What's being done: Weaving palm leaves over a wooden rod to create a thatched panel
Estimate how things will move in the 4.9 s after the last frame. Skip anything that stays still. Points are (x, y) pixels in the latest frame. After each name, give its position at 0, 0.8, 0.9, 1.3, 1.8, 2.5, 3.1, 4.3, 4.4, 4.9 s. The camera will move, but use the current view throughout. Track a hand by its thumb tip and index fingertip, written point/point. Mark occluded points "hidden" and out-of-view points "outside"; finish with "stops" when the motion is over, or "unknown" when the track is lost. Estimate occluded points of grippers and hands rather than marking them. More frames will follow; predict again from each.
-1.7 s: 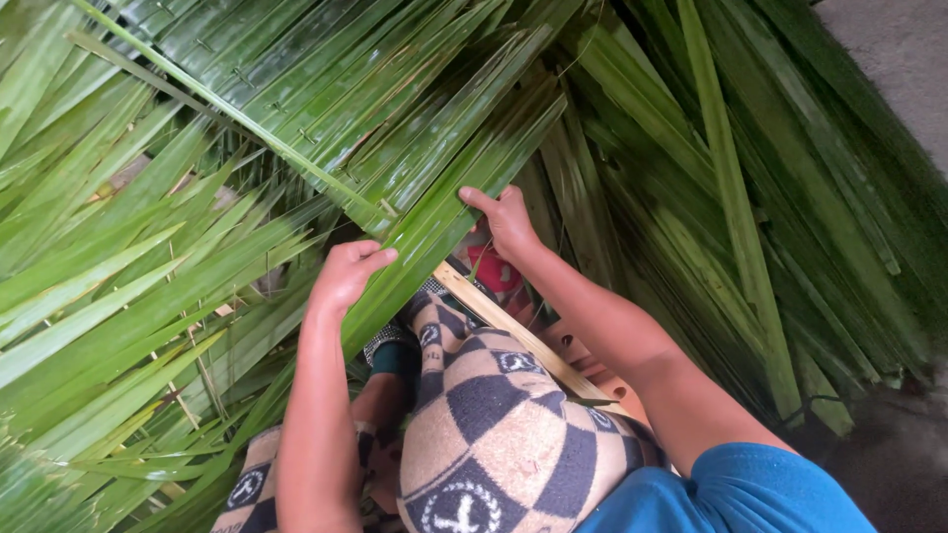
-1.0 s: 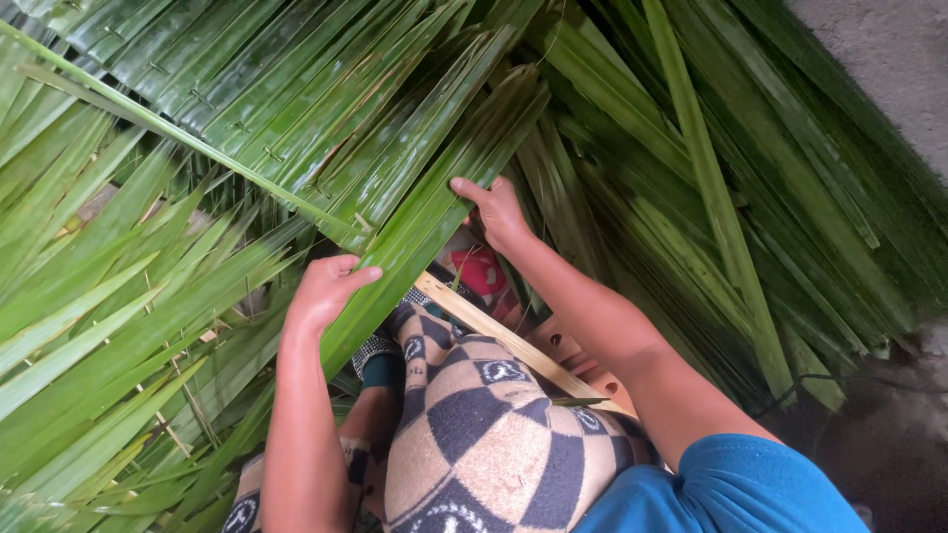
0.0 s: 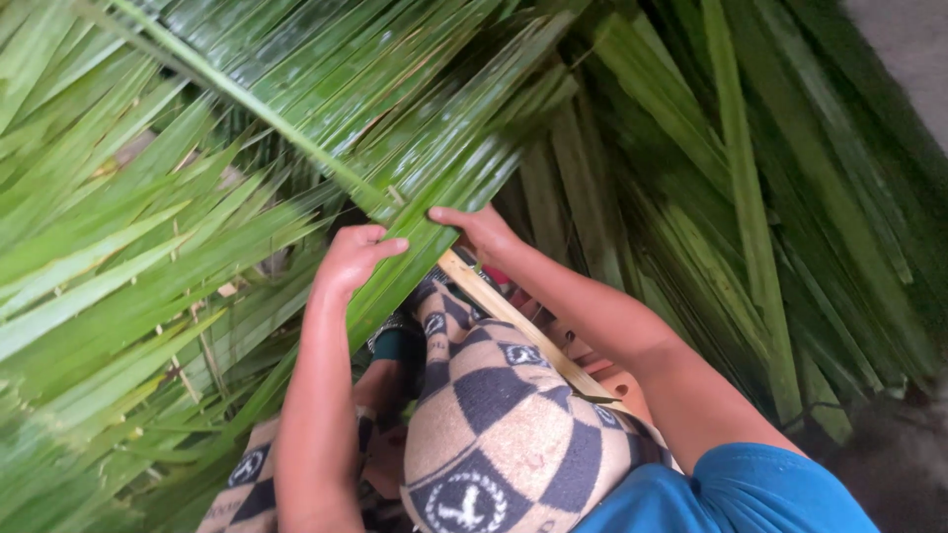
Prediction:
green palm leaf: (422, 234) (408, 235) (409, 235) (422, 221) (440, 201) (503, 159) (487, 161) (456, 151) (457, 153) (464, 143)
thatched palm panel on wooden rod: (363, 81) (363, 81) (363, 81) (363, 81) (363, 81) (363, 81) (361, 75) (346, 99) (348, 100) (356, 91)
left hand: (409, 245)/(390, 240) (428, 278)/(396, 247) (433, 278)/(397, 247) (416, 266)/(413, 239) (430, 257)/(392, 249) (434, 212)/(422, 204) (423, 219)/(415, 214) (376, 212)/(395, 217) (365, 200)/(381, 196) (379, 192)/(375, 186)
right hand: (429, 214)/(442, 190) (429, 212)/(453, 191) (430, 212)/(450, 192) (423, 220)/(439, 198) (431, 214)/(446, 203) (520, 205)/(481, 225) (525, 218)/(496, 209) (401, 190)/(412, 201) (402, 195)/(413, 204) (408, 168)/(425, 170)

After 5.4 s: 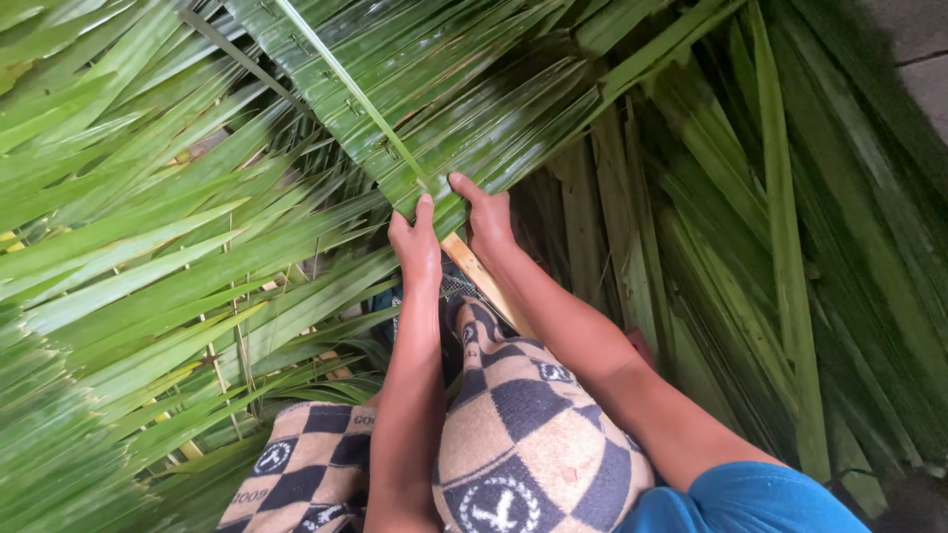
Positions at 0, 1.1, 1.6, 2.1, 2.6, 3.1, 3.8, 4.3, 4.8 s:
thin green stitching strip: (355, 92) (300, 104) (428, 201) (435, 208) (440, 209) (441, 210) (440, 208) (409, 186) (408, 180)
left hand: (428, 197)/(421, 190) (175, 15)/outside (421, 196)/(413, 197) (410, 198)/(411, 197) (418, 199)/(422, 201) (416, 200)/(417, 200) (416, 193)/(419, 199) (308, 210)/(290, 220) (398, 182)/(386, 181)

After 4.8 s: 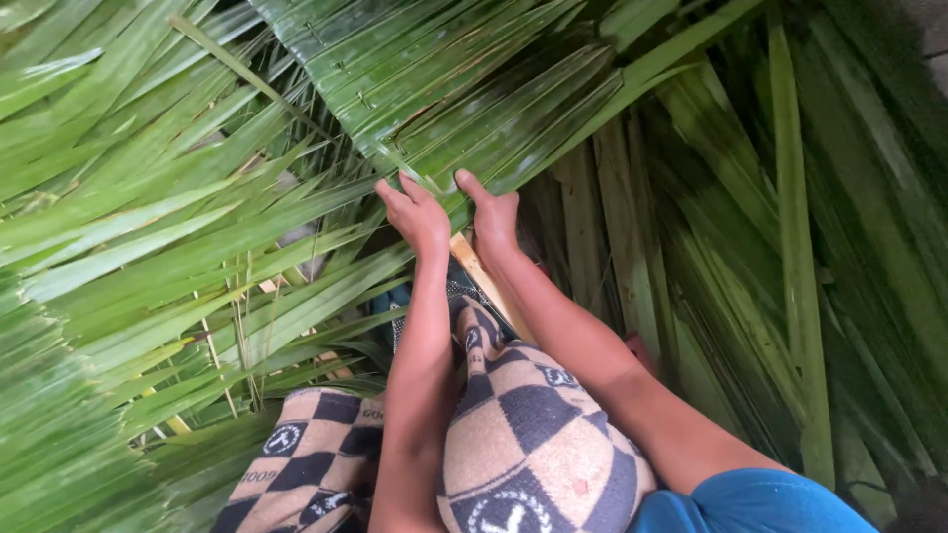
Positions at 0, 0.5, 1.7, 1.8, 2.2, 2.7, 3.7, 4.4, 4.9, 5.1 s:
thin green stitching strip: (415, 175) (431, 194) (452, 204) (453, 201) (451, 200) (452, 202) (454, 192) (443, 187) (452, 194) (452, 194)
left hand: (405, 177)/(392, 175) (419, 190)/(419, 183) (432, 198)/(432, 195) (434, 196)/(431, 196) (433, 191)/(431, 194) (433, 193)/(431, 197) (443, 222)/(447, 216) (443, 208)/(448, 213) stops

